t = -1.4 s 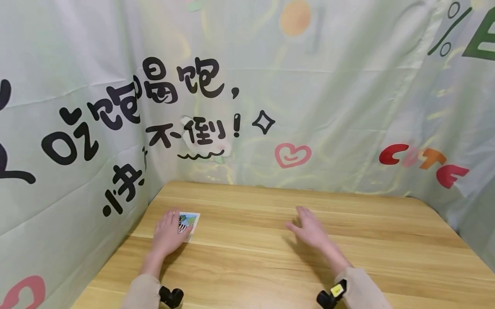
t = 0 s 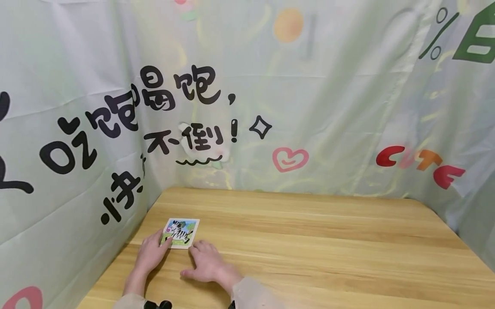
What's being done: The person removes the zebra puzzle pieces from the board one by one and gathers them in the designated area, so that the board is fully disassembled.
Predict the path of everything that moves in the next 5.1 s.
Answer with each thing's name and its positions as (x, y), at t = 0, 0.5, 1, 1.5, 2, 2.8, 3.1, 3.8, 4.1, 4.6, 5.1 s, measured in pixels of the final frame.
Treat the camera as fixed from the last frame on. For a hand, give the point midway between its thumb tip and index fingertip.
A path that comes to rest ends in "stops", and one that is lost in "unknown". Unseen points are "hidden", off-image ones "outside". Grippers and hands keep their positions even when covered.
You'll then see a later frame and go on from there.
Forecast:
square zebra puzzle board: (179, 233) (186, 233) (199, 233) (215, 233) (235, 234) (265, 243) (275, 249) (288, 260) stops
blue zebra ear puzzle piece: (174, 223) (179, 224) (192, 223) (207, 223) (225, 224) (255, 233) (264, 237) (275, 247) stops
zebra mane and dark tree puzzle piece: (183, 224) (188, 225) (200, 224) (217, 224) (235, 225) (264, 234) (273, 239) (286, 248) stops
sky and green tree puzzle piece: (191, 226) (197, 226) (210, 225) (226, 225) (244, 226) (274, 235) (284, 240) (298, 250) (299, 252) (299, 252) hidden
pink zebra nose puzzle piece: (170, 231) (176, 231) (189, 231) (205, 231) (225, 231) (254, 239) (263, 244) (275, 256) stops
left hand: (168, 235) (172, 235) (186, 235) (204, 236) (224, 239) (255, 250) (264, 257) (276, 270) (277, 274) (281, 273) (289, 291)
right hand: (187, 262) (193, 259) (210, 256) (230, 250) (252, 251) (287, 262) (298, 269) (314, 283) (315, 285) (311, 259) (286, 245)

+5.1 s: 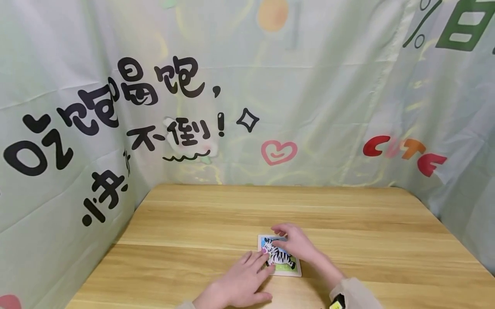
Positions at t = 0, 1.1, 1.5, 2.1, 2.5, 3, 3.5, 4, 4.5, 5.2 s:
blue zebra ear puzzle piece: (266, 242) (266, 241) (266, 241) (266, 239) (280, 233) (315, 227) stops
right hand: (276, 238) (268, 246) (268, 247) (270, 238) (285, 231) (319, 224) (321, 223) (321, 223) (307, 225) (274, 242)

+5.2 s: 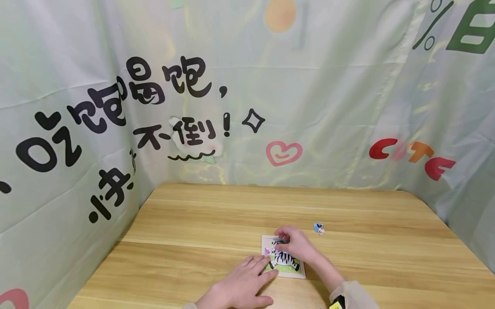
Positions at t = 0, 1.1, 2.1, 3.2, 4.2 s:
zebra mane and dark tree puzzle piece: (278, 243) (280, 244) (281, 242) (280, 243) (303, 236)
right hand: (278, 243) (278, 250) (280, 245) (281, 242) (306, 234)

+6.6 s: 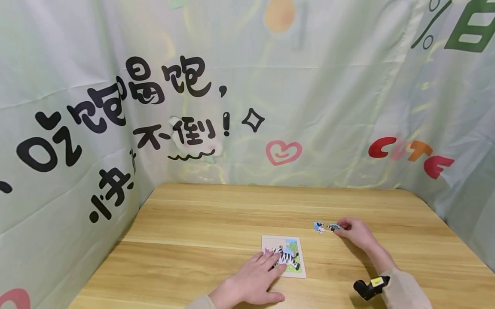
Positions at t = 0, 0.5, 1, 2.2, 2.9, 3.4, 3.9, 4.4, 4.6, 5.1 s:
sky and green tree puzzle piece: (292, 245) (292, 245) (292, 245) (292, 245) (293, 244) (292, 244) (292, 243) (291, 243) (291, 243) (299, 237)
right hand: (341, 230) (334, 220) (305, 233) (298, 248) (298, 248) (298, 248) (298, 248) (297, 246) (298, 245) (305, 238)

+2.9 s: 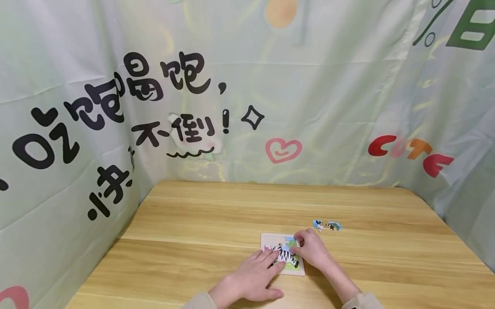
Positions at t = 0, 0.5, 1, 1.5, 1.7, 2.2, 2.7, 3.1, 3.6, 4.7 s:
sky and green tree puzzle piece: (292, 242) (291, 241) (291, 241) (290, 241) (290, 241) (298, 235) (345, 224) (354, 228) (350, 227) hidden
right hand: (297, 246) (297, 245) (297, 246) (296, 244) (297, 243) (304, 236) (350, 226) (362, 227) (358, 226) (338, 217)

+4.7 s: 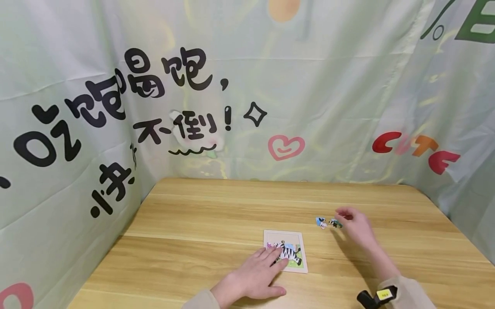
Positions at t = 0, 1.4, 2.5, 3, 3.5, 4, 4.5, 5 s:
pink zebra nose puzzle piece: (271, 245) (271, 245) (272, 247) (279, 235) (318, 228) (326, 232) stops
left hand: (293, 277) (288, 286) unknown
right hand: (341, 214) (279, 250) (280, 249) (285, 238) (324, 233) (331, 232) (333, 235) (334, 236)

